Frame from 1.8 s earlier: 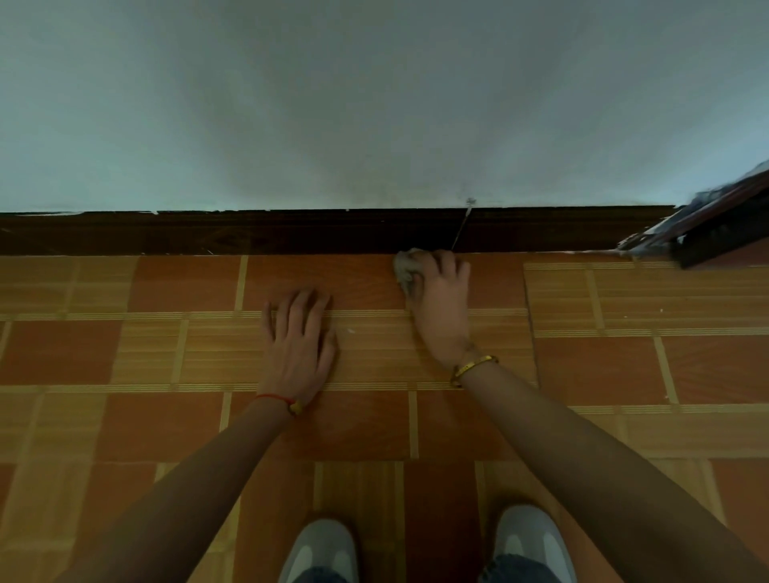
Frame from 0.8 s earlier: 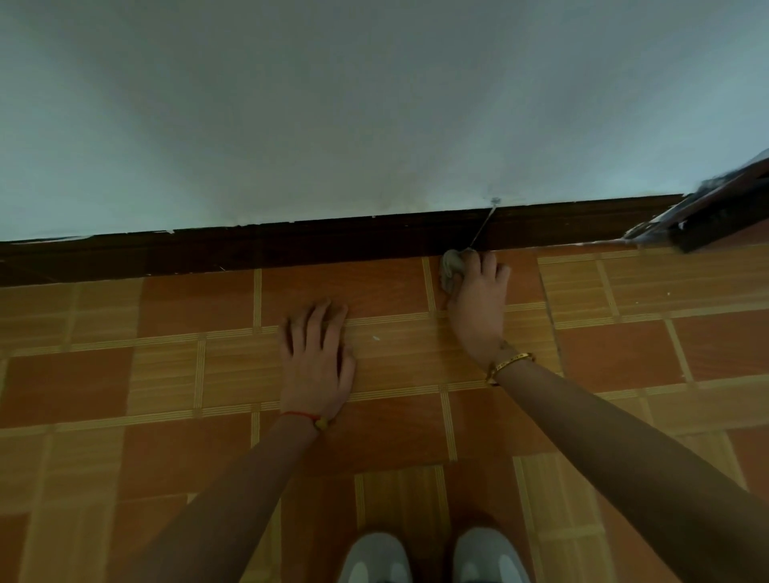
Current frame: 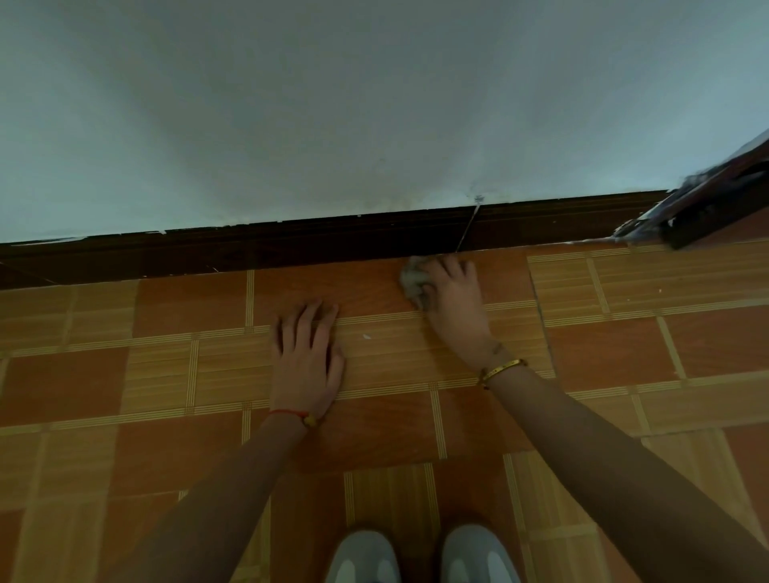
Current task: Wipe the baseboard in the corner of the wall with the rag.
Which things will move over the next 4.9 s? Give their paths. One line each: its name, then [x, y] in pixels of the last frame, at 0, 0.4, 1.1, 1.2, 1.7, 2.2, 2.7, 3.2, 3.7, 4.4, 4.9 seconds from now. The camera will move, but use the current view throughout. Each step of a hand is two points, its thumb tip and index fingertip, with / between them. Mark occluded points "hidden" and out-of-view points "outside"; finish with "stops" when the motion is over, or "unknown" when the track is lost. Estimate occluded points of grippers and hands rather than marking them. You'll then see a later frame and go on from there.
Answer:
grey rag: [416, 281] [446, 231] [433, 236] [437, 236] [430, 248] [483, 233] [553, 229] [542, 232] [502, 246] [554, 233] [541, 225]
left hand: [335, 343]/[331, 309] [335, 344]/[330, 310] [334, 344]/[330, 309] [334, 344]/[330, 308] [378, 326]/[366, 296] [394, 324]/[381, 293] [394, 324]/[380, 294] [392, 323]/[379, 293] [393, 323]/[380, 291] [394, 324]/[381, 292] [385, 331]/[376, 297]
right hand: [432, 289]/[423, 266] [450, 237]/[472, 219] [438, 244]/[454, 220] [443, 244]/[457, 221] [437, 256]/[448, 232] [490, 240]/[506, 219] [561, 244]/[578, 218] [555, 241]/[568, 216] [512, 259]/[523, 234] [560, 247]/[579, 221] [547, 232]/[568, 216]

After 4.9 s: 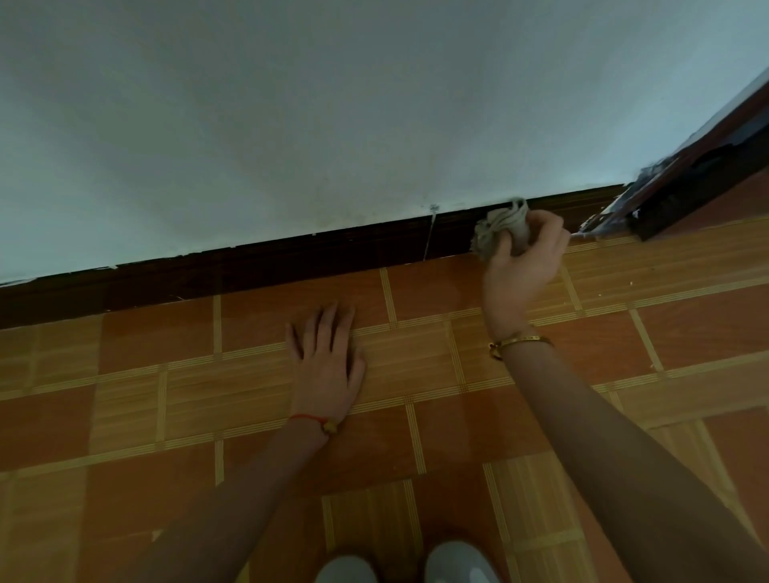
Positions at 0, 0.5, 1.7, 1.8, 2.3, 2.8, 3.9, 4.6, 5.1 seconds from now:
grey rag: [501, 228] [361, 254] [370, 252] [322, 264] [403, 253] [374, 270] [415, 245] [475, 238] [532, 229]
left hand: [357, 346]/[346, 312] [298, 370]/[281, 338] [297, 374]/[278, 337] [297, 374]/[278, 337] [297, 374]/[277, 338] [297, 374]/[277, 338] [297, 372]/[280, 341] [385, 340]/[377, 305] [416, 327]/[409, 295]
right hand: [508, 234]/[527, 217] [373, 263]/[371, 242] [376, 260]/[386, 243] [333, 272]/[339, 255] [409, 259]/[424, 246] [383, 276]/[388, 260] [422, 246]/[432, 231] [484, 242]/[499, 221] [543, 240]/[556, 216]

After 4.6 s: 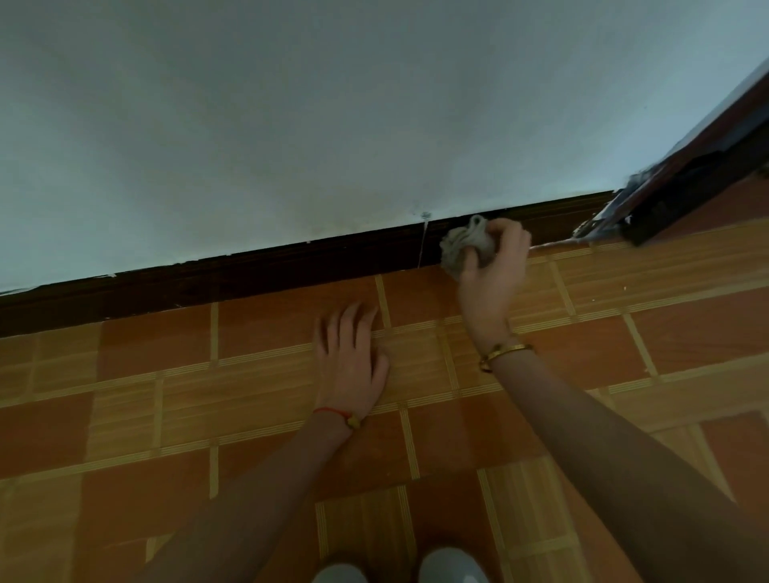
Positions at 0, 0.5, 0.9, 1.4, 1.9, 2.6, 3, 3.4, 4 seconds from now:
grey rag: [466, 244] [522, 235] [524, 240] [506, 239] [533, 237] [504, 254] [525, 263] [459, 276] [483, 270]
left hand: [379, 345]/[371, 311] [410, 333]/[403, 301] stops
right hand: [475, 248]/[489, 227] [533, 246]/[546, 222] [538, 247]/[549, 224] [517, 243]/[527, 221] [546, 246]/[557, 223] [517, 267]/[522, 246] [541, 269]/[542, 249] [474, 282]/[474, 263] [500, 278]/[502, 258]

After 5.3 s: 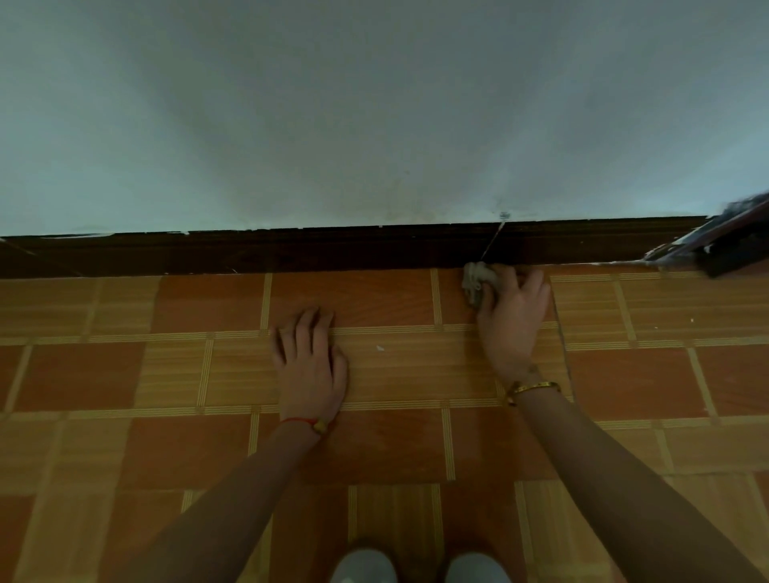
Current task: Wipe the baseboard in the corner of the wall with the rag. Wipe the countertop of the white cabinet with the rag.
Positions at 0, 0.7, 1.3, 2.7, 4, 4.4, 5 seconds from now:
grey rag: [478, 281] [356, 288] [485, 281] [504, 305] hidden hidden hidden
left hand: [334, 346]/[325, 316] [333, 347]/[325, 316] [334, 347]/[325, 317] [412, 350]/[410, 320] unknown
right hand: [492, 289]/[497, 271] [380, 298]/[369, 273] [502, 294]/[506, 269] [522, 314]/[520, 295] unknown

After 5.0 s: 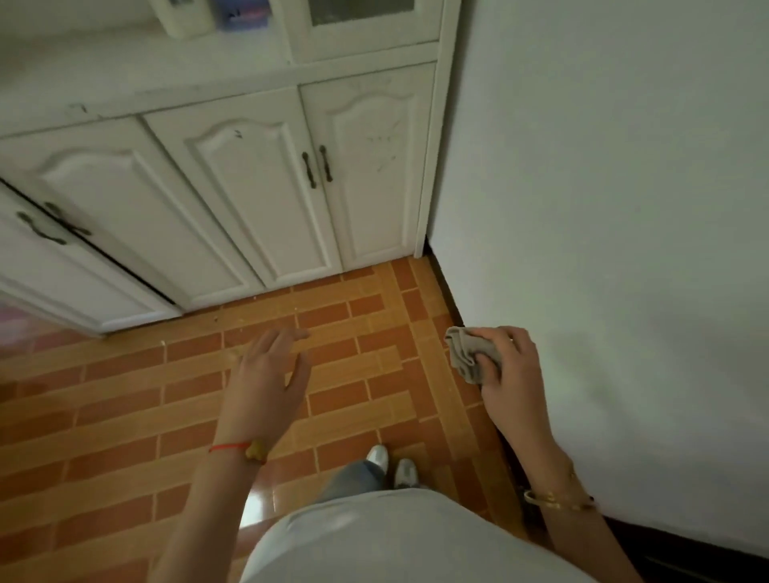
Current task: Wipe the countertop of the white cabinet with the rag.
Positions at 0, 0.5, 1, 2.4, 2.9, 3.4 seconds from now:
grey rag: [470, 352] [326, 355] [120, 353] outside outside outside
left hand: [305, 353]/[310, 336] [132, 439]/[136, 410] outside outside outside outside
right hand: [483, 355]/[474, 333] [337, 357]/[323, 337] [135, 353]/[115, 334] [6, 90]/outside outside outside

